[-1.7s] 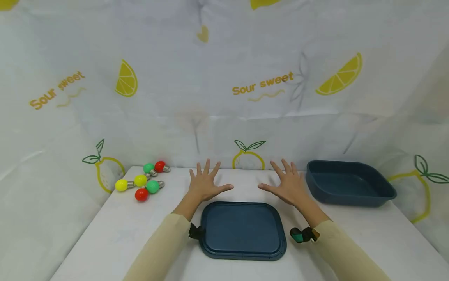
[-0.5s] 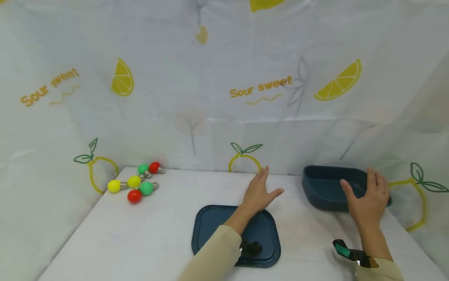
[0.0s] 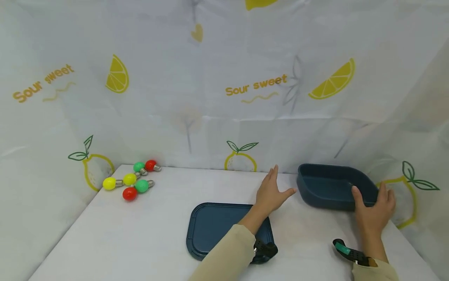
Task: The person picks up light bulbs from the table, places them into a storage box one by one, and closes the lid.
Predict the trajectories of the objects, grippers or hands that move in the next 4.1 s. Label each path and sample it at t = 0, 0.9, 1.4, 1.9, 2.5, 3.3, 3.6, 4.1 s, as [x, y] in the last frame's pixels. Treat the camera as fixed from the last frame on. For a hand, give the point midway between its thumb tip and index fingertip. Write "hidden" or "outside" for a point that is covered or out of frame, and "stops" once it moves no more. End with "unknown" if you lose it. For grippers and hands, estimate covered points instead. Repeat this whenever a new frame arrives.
dark blue storage box: [337, 187] [337, 188] [330, 188] [317, 187] [299, 184] [274, 181] [265, 180] [247, 178]
left hand: [292, 178] [317, 184] [308, 185] [293, 183] [274, 179] [248, 176] [239, 175] [221, 175]
right hand: [378, 187] [380, 197] [376, 196] [356, 190] [335, 187] [306, 185] [295, 183] [276, 180]

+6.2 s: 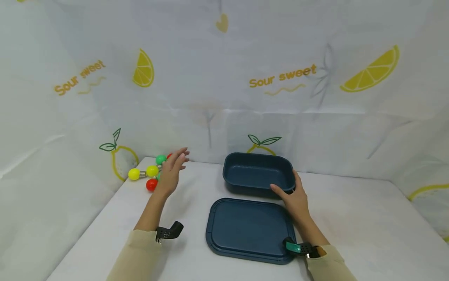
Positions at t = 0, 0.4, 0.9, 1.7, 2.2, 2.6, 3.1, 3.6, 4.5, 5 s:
yellow light bulb: [135, 174] [135, 174] [135, 174] [135, 174] [138, 175] [140, 175] [144, 174] [142, 174] [141, 170] [150, 161]
left hand: [191, 152] [155, 154] [138, 165] [134, 175] [137, 176] [140, 175] [141, 174] [145, 171] [144, 168] [153, 160]

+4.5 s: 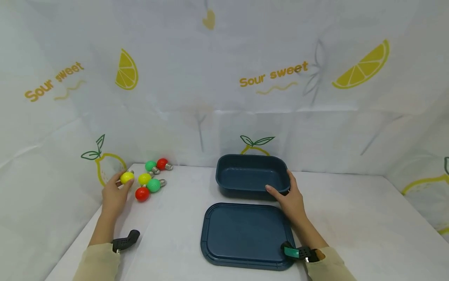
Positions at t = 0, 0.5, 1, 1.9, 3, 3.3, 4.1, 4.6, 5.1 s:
yellow light bulb: [128, 178] [136, 168] [151, 160] [200, 152] [216, 168] [217, 168] [224, 174] [227, 176] [230, 177]
left hand: [132, 175] [141, 166] [158, 159] [207, 150] [224, 166] [225, 167] [232, 173] [236, 175] [239, 177]

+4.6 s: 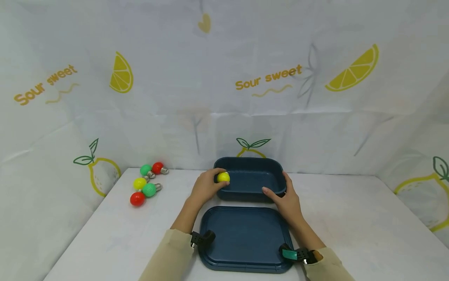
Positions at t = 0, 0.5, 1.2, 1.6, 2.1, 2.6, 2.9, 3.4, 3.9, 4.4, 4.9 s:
left hand: [232, 177] [236, 179] [236, 180] [236, 180] [232, 171] [211, 172] [196, 181] [158, 188] [148, 191] [145, 195] [144, 198]

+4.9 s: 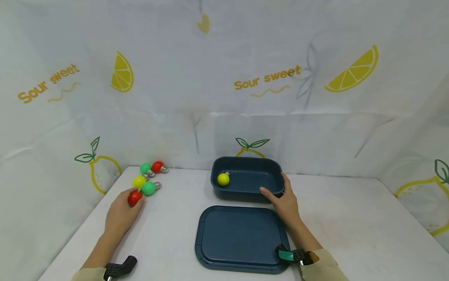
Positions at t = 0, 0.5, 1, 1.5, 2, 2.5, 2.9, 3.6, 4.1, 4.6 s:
red light bulb: [135, 197] [135, 198] [132, 198] [130, 197] [131, 195] [133, 192] [134, 188] [171, 176] [202, 163] [215, 160]
left hand: [143, 196] [142, 196] [142, 194] [141, 192] [136, 189] [140, 187] [141, 182] [181, 173] [212, 160] [224, 157]

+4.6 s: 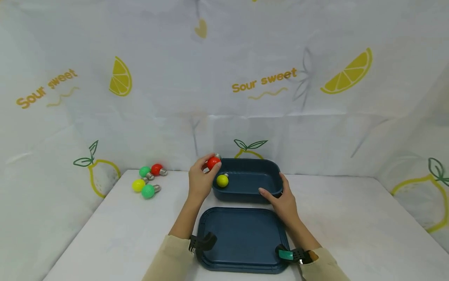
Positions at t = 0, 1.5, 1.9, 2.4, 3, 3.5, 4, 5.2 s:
red light bulb: [214, 162] [225, 180] [225, 180] [225, 180] [227, 180] [228, 181] [229, 181] [225, 188]
left hand: [223, 159] [236, 180] [236, 180] [235, 180] [237, 179] [236, 179] [237, 180] [232, 178]

